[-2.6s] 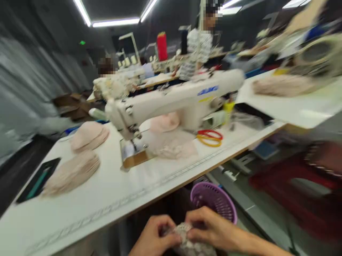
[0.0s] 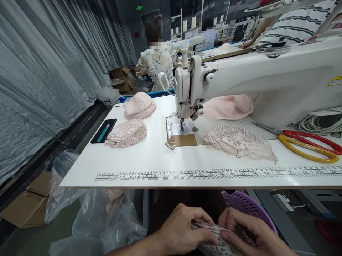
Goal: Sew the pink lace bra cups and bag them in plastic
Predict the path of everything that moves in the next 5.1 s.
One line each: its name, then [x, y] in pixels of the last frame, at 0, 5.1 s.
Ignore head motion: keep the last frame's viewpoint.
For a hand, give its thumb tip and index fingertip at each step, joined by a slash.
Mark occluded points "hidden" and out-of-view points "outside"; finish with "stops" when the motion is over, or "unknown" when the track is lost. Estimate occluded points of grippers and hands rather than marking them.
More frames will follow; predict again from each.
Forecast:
pink lace bra cup: [215, 238] [167, 127]
left hand: [222, 243]/[216, 230] [186, 134]/[181, 135]

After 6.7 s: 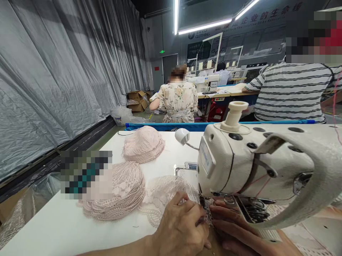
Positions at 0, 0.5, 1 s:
left hand: [217, 233]/[201, 229] [218, 228]/[202, 227] [215, 224]/[202, 228]

